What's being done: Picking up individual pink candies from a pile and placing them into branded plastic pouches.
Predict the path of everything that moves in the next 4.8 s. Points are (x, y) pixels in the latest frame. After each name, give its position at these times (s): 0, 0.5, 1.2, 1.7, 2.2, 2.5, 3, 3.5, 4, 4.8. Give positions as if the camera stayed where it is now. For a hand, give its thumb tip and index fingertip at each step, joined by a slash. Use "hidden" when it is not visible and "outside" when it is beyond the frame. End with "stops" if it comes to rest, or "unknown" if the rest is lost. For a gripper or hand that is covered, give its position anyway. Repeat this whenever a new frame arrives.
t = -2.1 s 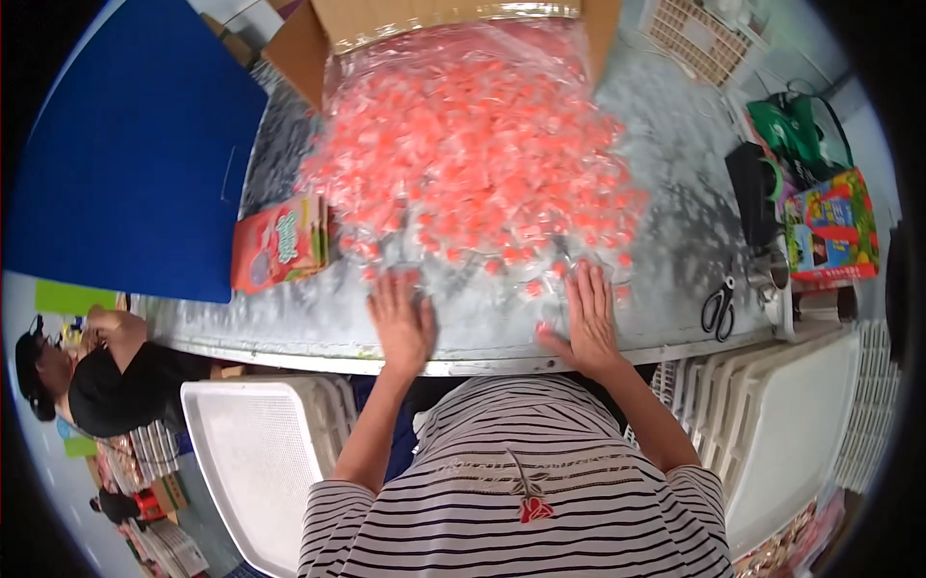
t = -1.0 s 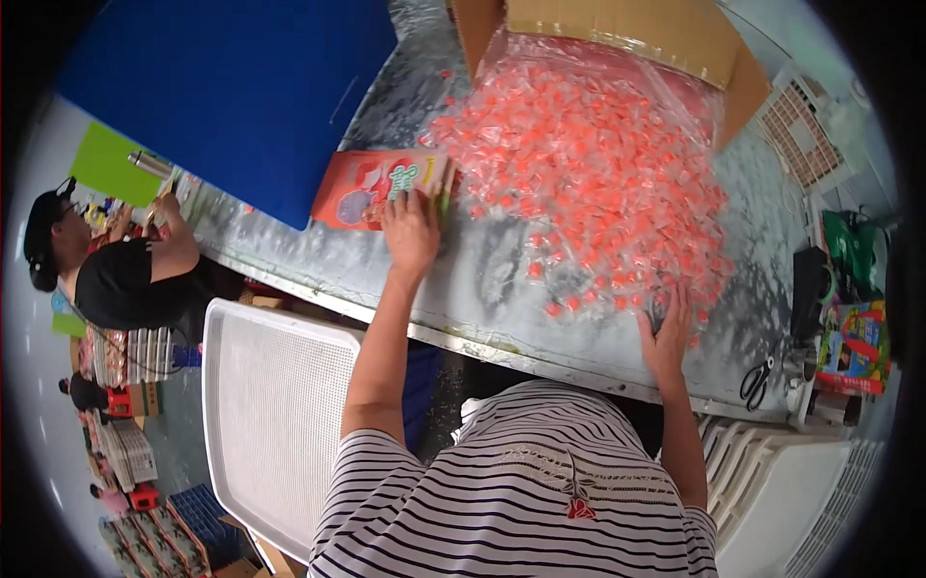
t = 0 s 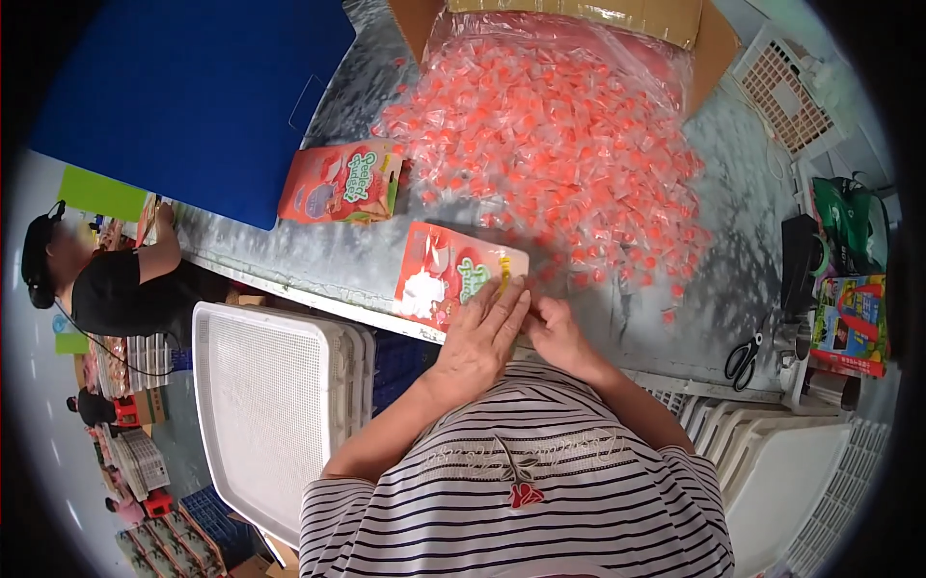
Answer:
pink Peeled Fudge pouch: (459, 279) (476, 355) (460, 306) (457, 321) (453, 330) (461, 350) (445, 353) stops
left hand: (504, 340)/(519, 295) (476, 346)/(506, 311) (489, 344)/(501, 318) (488, 358)/(495, 333) (468, 377)/(487, 356) (453, 346)/(459, 335) (432, 337)/(436, 327) (432, 334)/(437, 326) (440, 334)/(443, 328) (434, 339)/(432, 333)
right hand: (520, 310)/(518, 306) (500, 339)/(502, 335) (509, 325)/(512, 315) (526, 325)/(523, 309) (494, 359)/(490, 330) (525, 313)/(524, 283) (542, 325)/(537, 301) (614, 270)/(609, 257) (603, 267)/(596, 248) (569, 312)/(582, 272)

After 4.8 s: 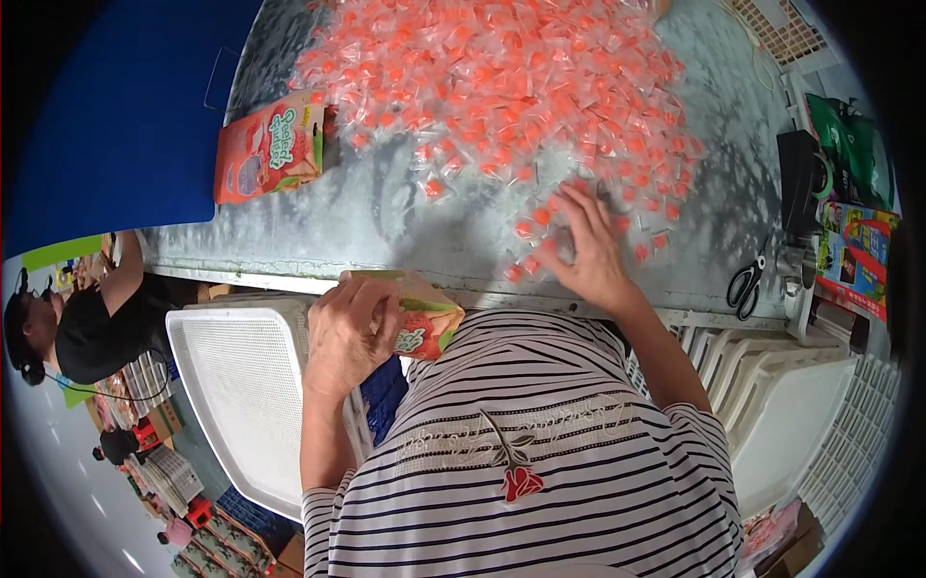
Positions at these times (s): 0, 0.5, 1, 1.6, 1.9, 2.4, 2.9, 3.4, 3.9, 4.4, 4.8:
pink Peeled Fudge pouch: (412, 318) (428, 292) (466, 293) (442, 275) (426, 269) (477, 274) (462, 277) (463, 279) (493, 264) (476, 252) (491, 248)
handful of wrapped pink candies: (538, 241) (537, 250) (510, 241) (505, 261) hidden hidden hidden hidden hidden hidden hidden
handful of wrapped pink candies: hidden hidden hidden hidden hidden (651, 239) (634, 233) (615, 236) (641, 222) (559, 214) hidden
left hand: (390, 303)/(386, 297) (404, 283)/(402, 274) (475, 271)/(471, 255) (493, 296)/(497, 272) (485, 307)/(495, 287) (467, 292)/(475, 283) (449, 279)/(443, 275) (453, 283)/(451, 274) (497, 271)/(490, 261) (521, 272)/(520, 257) (507, 269)/(503, 254)
right hand: (544, 245)/(555, 197) (529, 258)/(524, 230) (492, 242)/(486, 215) (487, 229)/(485, 254) (494, 289)/(465, 283) (536, 262)/(525, 228) (609, 253)/(620, 220) (580, 252)/(603, 206) (613, 211)/(611, 203) (545, 224)/(546, 187) (551, 275)/(564, 204)

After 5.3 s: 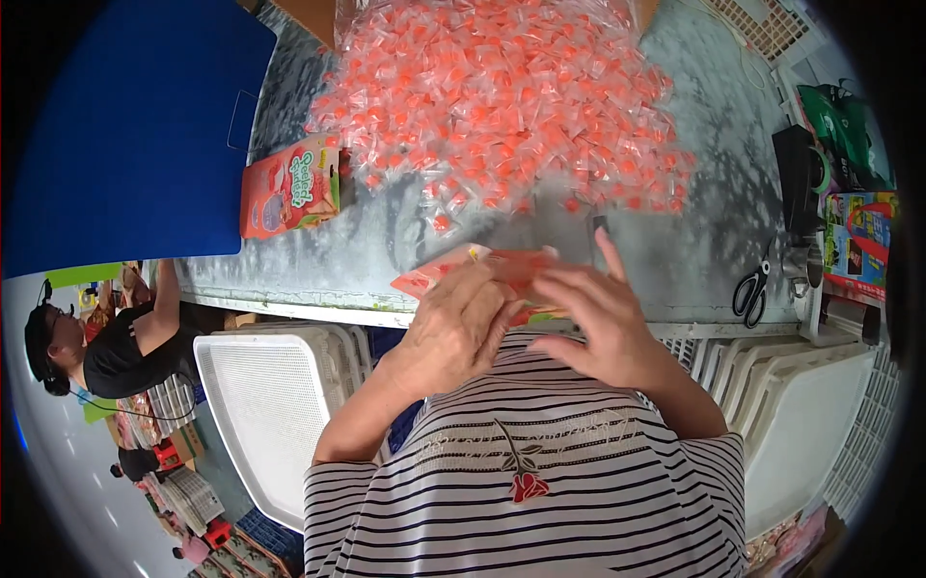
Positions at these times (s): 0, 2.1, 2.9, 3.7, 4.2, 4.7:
pink Peeled Fudge pouch: (485, 282) (463, 292) (491, 289) (476, 265) (483, 276) (486, 276)
handful of wrapped pink candies: hidden (572, 253) (607, 245) (516, 255) hidden hidden
left hand: (515, 311)/(515, 296) (470, 301)/(460, 295) (490, 308)/(485, 297) (508, 286)/(506, 273) (471, 299)/(467, 294) (495, 309)/(491, 297)
right hand: (541, 337)/(544, 278) (619, 241)/(636, 204) (595, 241)/(594, 228) (527, 274)/(516, 227) (573, 247)/(564, 230) (523, 316)/(525, 275)

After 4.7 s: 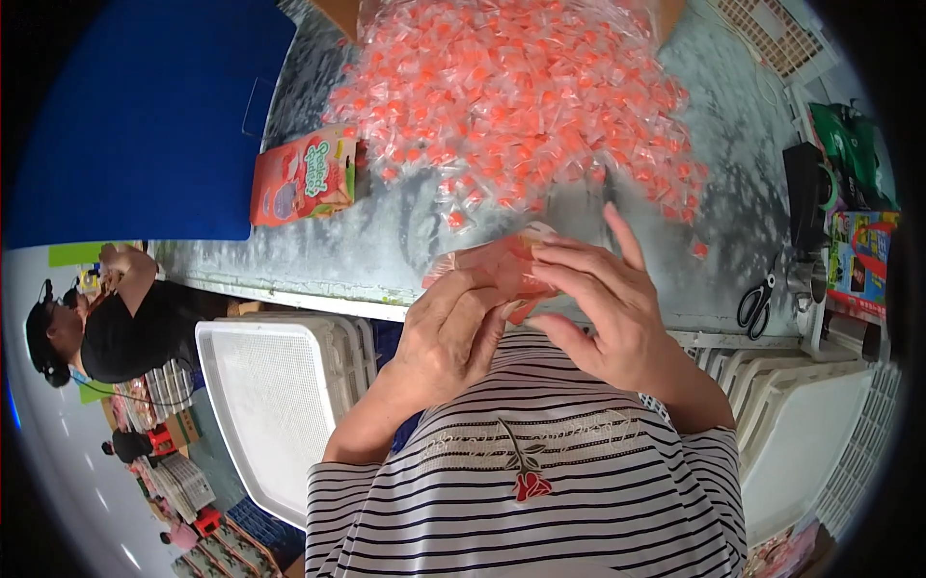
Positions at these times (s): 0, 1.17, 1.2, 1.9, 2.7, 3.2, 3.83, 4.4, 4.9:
pink Peeled Fudge pouch: (499, 275) (483, 314) (475, 311) (337, 321) (373, 306) (387, 311) (313, 256) (203, 345) (205, 345)
left hand: (506, 308)/(503, 295) (477, 294)/(513, 288) (470, 291)/(507, 287) (351, 279)/(401, 274) (344, 270)/(385, 267) (397, 281)/(411, 268) (428, 279)/(329, 250) (240, 345)/(198, 361) (234, 297)/(207, 315)
right hand: (535, 316)/(538, 274) (531, 336)/(516, 298) (529, 332)/(511, 289) (414, 250)/(388, 215) (455, 250)/(448, 234) (452, 264)/(440, 249) (397, 210)/(387, 179) (360, 323)/(347, 319) (462, 296)/(460, 288)

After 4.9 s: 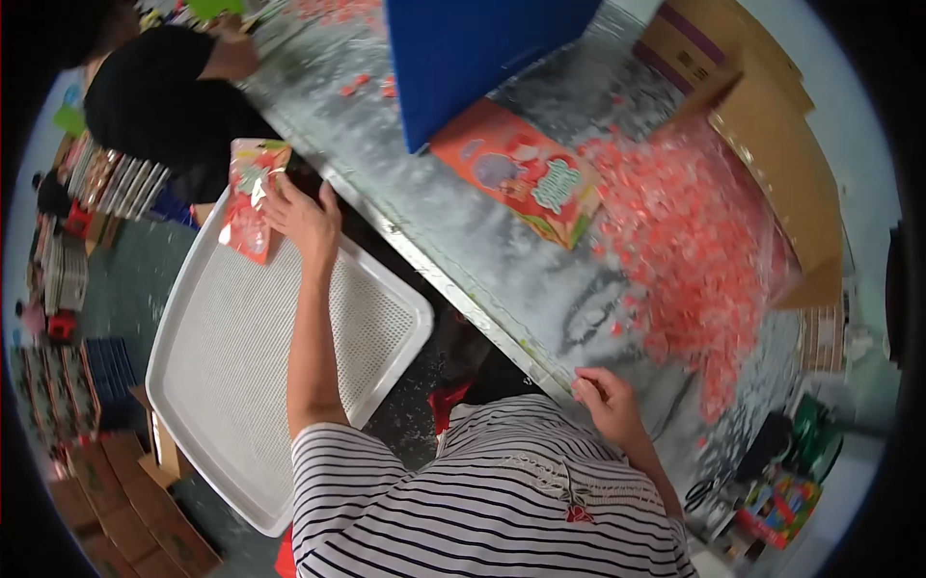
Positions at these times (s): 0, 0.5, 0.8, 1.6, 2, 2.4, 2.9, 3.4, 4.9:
pink Peeled Fudge pouch: (518, 171) (506, 166) (532, 174) (620, 382) (603, 409) (603, 391) (601, 395) (607, 411) (585, 400)
left hand: (329, 183)/(281, 170) (562, 234)/(562, 198) (557, 231)/(564, 219) (612, 427)/(662, 404) (601, 410)/(628, 397) (614, 424)/(631, 414) (601, 457)/(621, 453) (611, 423)/(624, 412) (585, 402)/(596, 397)
right hand: (582, 384)/(577, 374) (563, 445)/(566, 408) (588, 423)/(588, 400) (629, 405)/(628, 399) (621, 409)/(614, 417) (612, 417)/(609, 411) (612, 395)/(609, 389) (609, 373)/(630, 339) (610, 389)/(638, 364)

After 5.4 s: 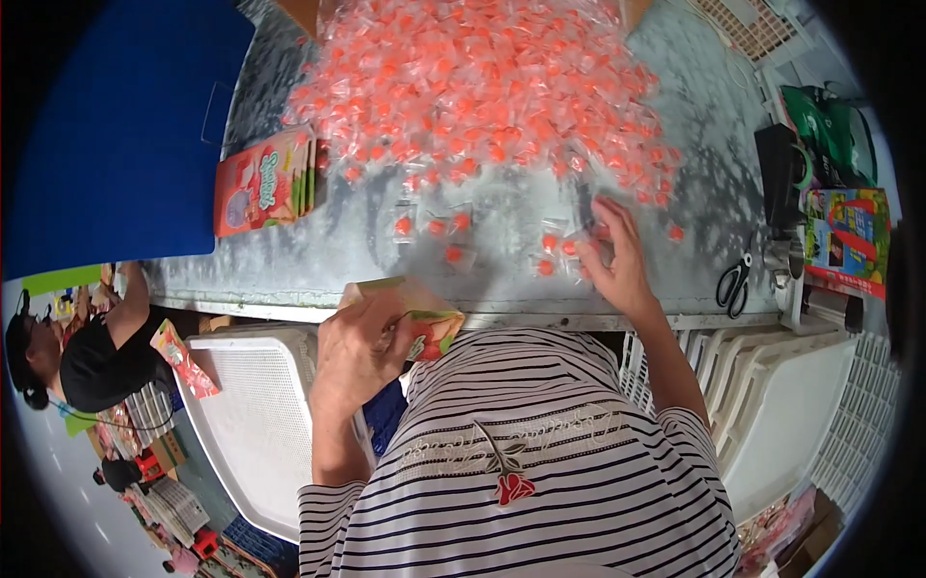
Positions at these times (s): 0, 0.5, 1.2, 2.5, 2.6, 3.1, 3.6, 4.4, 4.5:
pink Peeled Fudge pouch: (409, 318) (426, 307) (445, 291) (436, 292) (438, 293) (425, 298) (316, 316) (337, 309) (339, 310)
handful of wrapped pink candies: (569, 249) (555, 256) (492, 260) hidden hidden hidden hidden hidden hidden
handful of wrapped pink candies: hidden hidden hidden (538, 238) (545, 247) (453, 280) hidden hidden hidden
left hand: (405, 322)/(402, 314) (420, 317)/(416, 305) (470, 300)/(475, 285) (435, 316)/(429, 303) (443, 316)/(435, 304) (454, 342)/(452, 324) (314, 330)/(306, 335) (332, 323)/(325, 329) (334, 323)/(325, 331)
right hand: (583, 247)/(595, 204) (543, 264)/(543, 246) (490, 279)/(492, 259) (531, 252)/(531, 227) (532, 255)/(531, 236) (465, 334)/(460, 285) (452, 190)/(438, 168) (513, 227)/(510, 187) (482, 263)/(480, 204)

